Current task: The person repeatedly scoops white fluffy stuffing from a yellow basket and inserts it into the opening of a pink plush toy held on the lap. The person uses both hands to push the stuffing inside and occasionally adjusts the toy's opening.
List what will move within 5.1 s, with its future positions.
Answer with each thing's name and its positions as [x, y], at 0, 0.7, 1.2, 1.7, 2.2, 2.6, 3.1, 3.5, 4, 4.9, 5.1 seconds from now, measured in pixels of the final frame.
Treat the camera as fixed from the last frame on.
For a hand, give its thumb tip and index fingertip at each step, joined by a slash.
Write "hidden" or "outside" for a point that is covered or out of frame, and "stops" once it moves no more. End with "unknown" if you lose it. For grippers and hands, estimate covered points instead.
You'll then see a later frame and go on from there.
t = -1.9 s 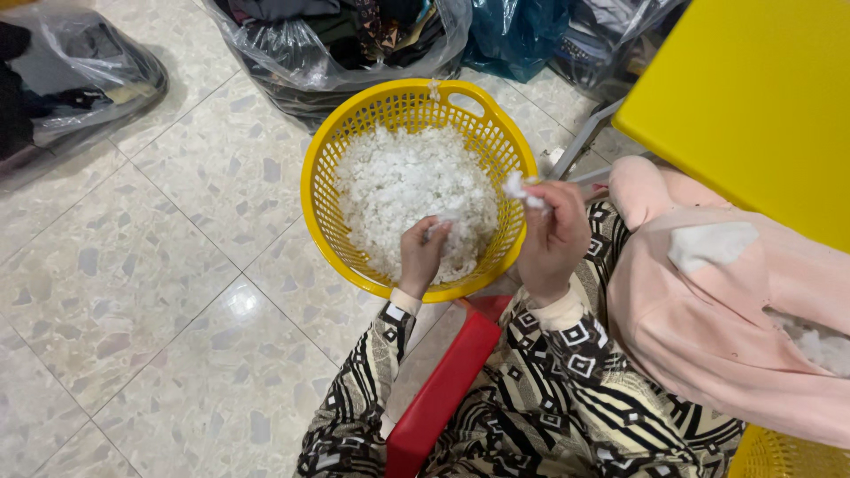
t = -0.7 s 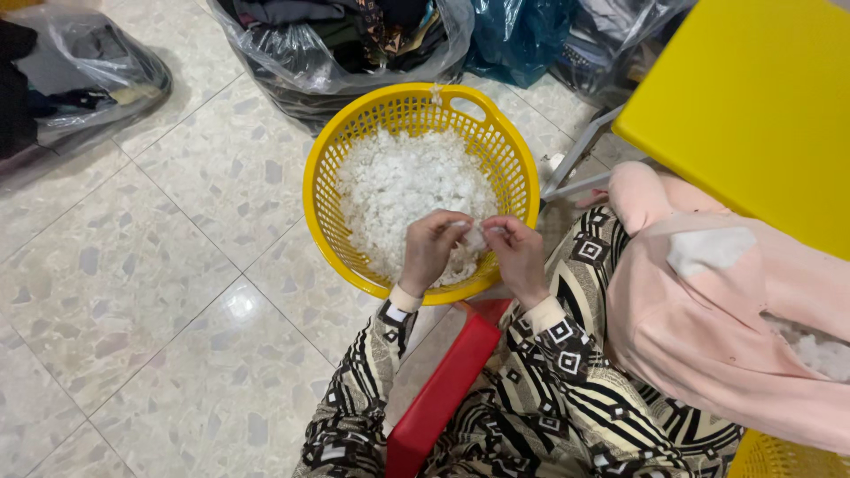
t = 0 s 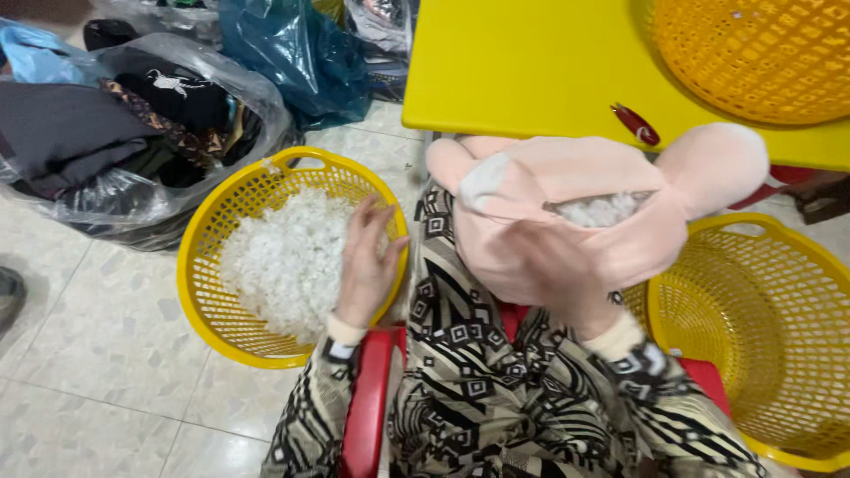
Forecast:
pink plush toy: [584, 212] [563, 207] [561, 206] [561, 207] [562, 211] [562, 210] [570, 212] [574, 217] [564, 206] [598, 191] [598, 191]
clump of white stuffing: hidden hidden hidden hidden hidden [585, 222] [610, 208] [592, 216] [545, 188] [442, 166] [351, 201]
left hand: [401, 243]/[388, 211] [543, 278]/[552, 204] [510, 247]/[535, 224] [520, 277]/[519, 258] [524, 290]/[541, 277] [526, 294]/[539, 279] [571, 275]/[545, 235] [575, 209]/[586, 193] [545, 158]/[547, 146] [435, 177]/[427, 139] [336, 219]/[323, 194]
right hand: [523, 258]/[504, 233] [630, 263]/[619, 237] [620, 237]/[628, 236] [602, 275]/[611, 259] [558, 253]/[583, 230] [604, 205]/[598, 206] [631, 184]/[632, 186] [628, 202]/[639, 189] [556, 223]/[575, 201] [480, 183]/[475, 144] [406, 201]/[405, 158]

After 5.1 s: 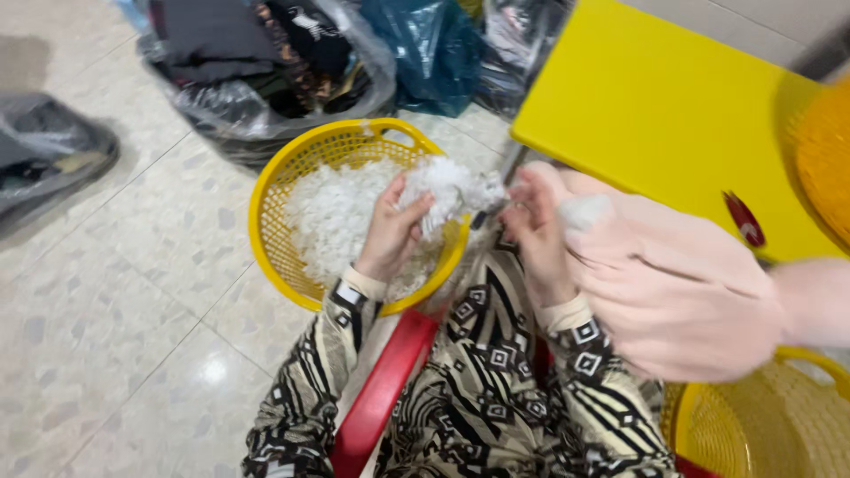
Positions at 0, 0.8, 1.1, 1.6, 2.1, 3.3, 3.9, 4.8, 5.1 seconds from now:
clump of white stuffing: [449, 190] [379, 223] [414, 227] [381, 235] [383, 230] [419, 200] [392, 220] [358, 233] [379, 220]
left hand: [430, 201]/[426, 173] [356, 209]/[359, 198] [298, 208]/[288, 198] [330, 209]/[331, 207] [372, 235]/[367, 220] [357, 239]/[350, 229] [378, 235]/[380, 230] [360, 239]/[356, 218] [373, 244]/[370, 214]
right hand: [503, 212]/[519, 172] [395, 237]/[395, 225] [404, 231]/[413, 215] [393, 236]/[396, 229] [389, 245]/[387, 229] [415, 185]/[408, 175] [414, 200]/[417, 192] [401, 184]/[408, 162] [392, 197]/[391, 196]

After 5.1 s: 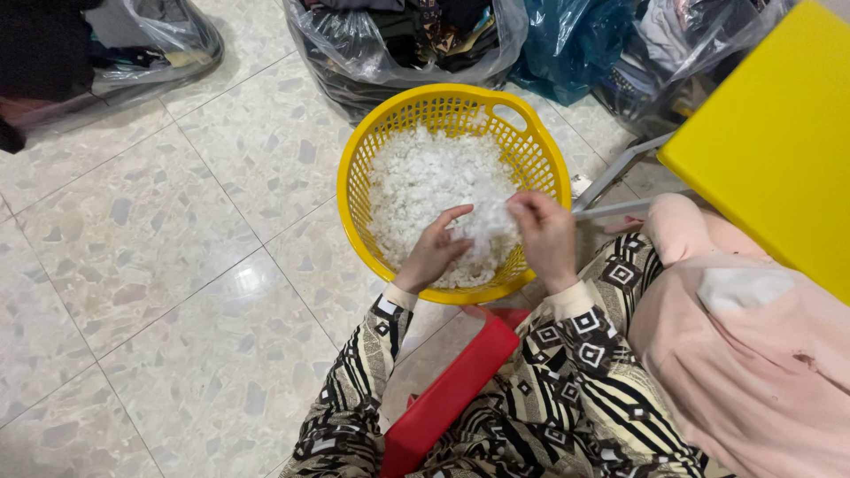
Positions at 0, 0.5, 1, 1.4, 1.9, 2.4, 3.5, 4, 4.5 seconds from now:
pink plush toy: [768, 358] [768, 358] [768, 358] [768, 358] [768, 358] [771, 385] [729, 363] [747, 366] [752, 364]
clump of white stuffing: [486, 223] [470, 221] [424, 223] [468, 217] hidden hidden hidden hidden hidden
left hand: [470, 244]/[473, 211] [454, 232]/[457, 216] [433, 223]/[437, 212] [419, 195]/[431, 179] [519, 211]/[499, 164] [668, 400]/[736, 400] [688, 398]/[679, 380] [671, 387]/[663, 389] [665, 378]/[681, 381]
right hand: [512, 205]/[511, 204] [495, 215]/[513, 183] [514, 192]/[547, 150] [494, 227]/[497, 228] [605, 334]/[620, 293] outside [659, 465]/[683, 441] [743, 443]/[776, 428] [752, 430]/[786, 430]

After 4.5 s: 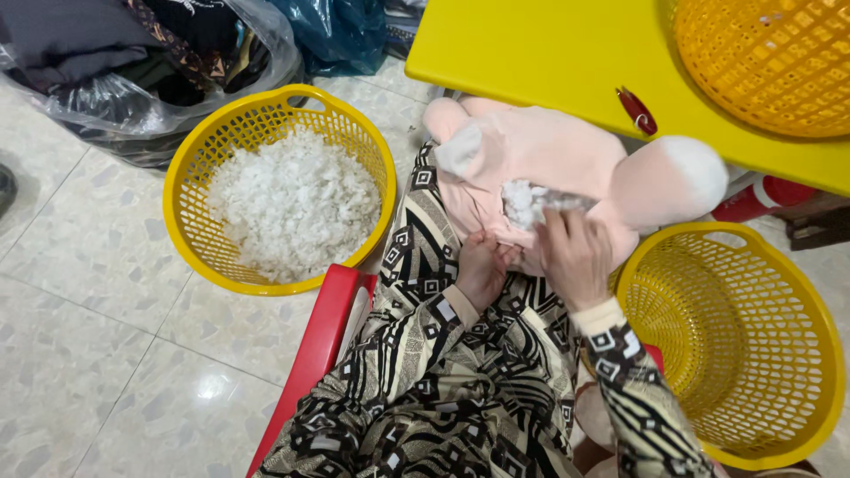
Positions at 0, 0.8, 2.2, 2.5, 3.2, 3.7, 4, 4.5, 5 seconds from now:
clump of white stuffing: [547, 206] [593, 146] [299, 157] [347, 189] [348, 175] [311, 182] [354, 190] [368, 195] [372, 193]
left hand: [489, 231]/[502, 226] [491, 238]/[492, 247] [234, 186]/[229, 181] [189, 185]/[173, 179] [229, 188]/[215, 182] [263, 180]/[260, 177] [211, 170]/[206, 167] [216, 169]/[209, 163] [240, 152]/[234, 144]
right hand: [534, 227]/[548, 212] [626, 150]/[632, 131] [309, 171]/[310, 144] [345, 188]/[346, 174] [345, 186]/[345, 173] [320, 181]/[317, 170] [351, 185]/[352, 174] [364, 187]/[364, 177] [368, 185]/[366, 175]

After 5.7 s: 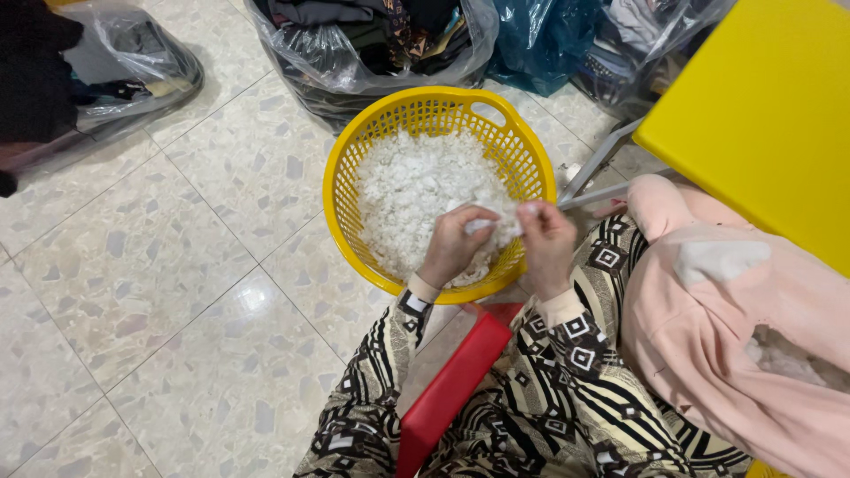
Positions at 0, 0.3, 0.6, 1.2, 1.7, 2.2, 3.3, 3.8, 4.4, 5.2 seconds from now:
pink plush toy: [749, 329] [749, 329] [749, 329] [749, 329] [749, 329] [749, 329] [749, 329] [749, 329] [749, 329] [745, 309]
clump of white stuffing: [499, 226] [458, 213] [480, 216] [475, 220] [476, 227] [465, 215] [532, 148] [475, 215] hidden hidden
left hand: [490, 226]/[493, 212] [469, 215]/[465, 196] [486, 238]/[470, 181] [483, 239]/[462, 185] [487, 237]/[485, 224] [449, 218]/[453, 201] [430, 206]/[438, 218] [441, 219]/[454, 203] [448, 229]/[431, 198] [622, 327]/[604, 335]
right hand: [528, 207]/[524, 205] [564, 174]/[577, 159] [495, 214]/[498, 193] [487, 213]/[487, 198] [559, 164]/[565, 160] [514, 209]/[516, 210] [536, 168]/[551, 145] [507, 217]/[510, 212] [629, 372]/[644, 346] [735, 365]/[749, 342]

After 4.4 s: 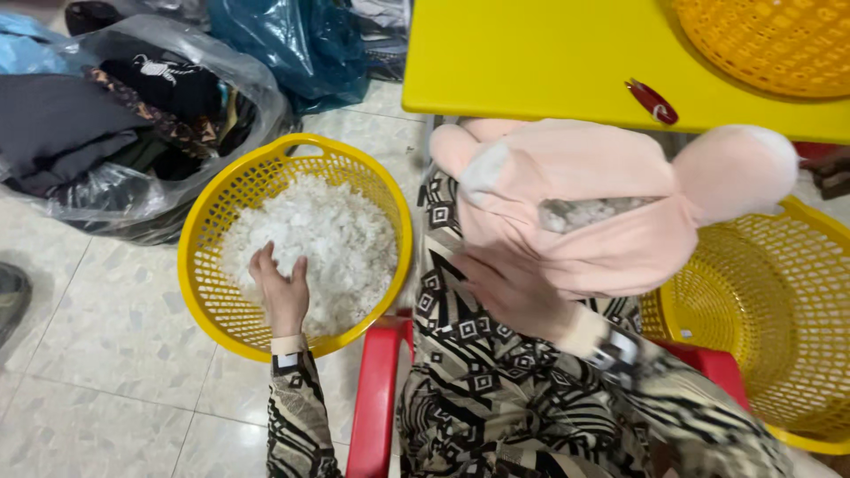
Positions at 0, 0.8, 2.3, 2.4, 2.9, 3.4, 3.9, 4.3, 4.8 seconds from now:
pink plush toy: [591, 206] [560, 175] [569, 192] [563, 193] [563, 197] [573, 190] stops
clump of white stuffing: hidden hidden [576, 224] [562, 226] [585, 206] [576, 219] [555, 181] [372, 104] [303, 203]
left hand: [305, 262]/[273, 245] [480, 248]/[477, 262] [559, 301]/[576, 279] [559, 302]/[575, 281] [549, 299]/[567, 279] [603, 250]/[553, 169] [568, 192]/[563, 152] [367, 98]/[351, 82] [272, 224]/[258, 208]
right hand: [467, 287]/[460, 261] [563, 223]/[561, 201] [572, 258]/[580, 210] [579, 235]/[583, 202] [609, 211]/[606, 176] [584, 228]/[576, 192] [540, 216]/[581, 154] [583, 235]/[612, 165] [303, 206]/[293, 198]

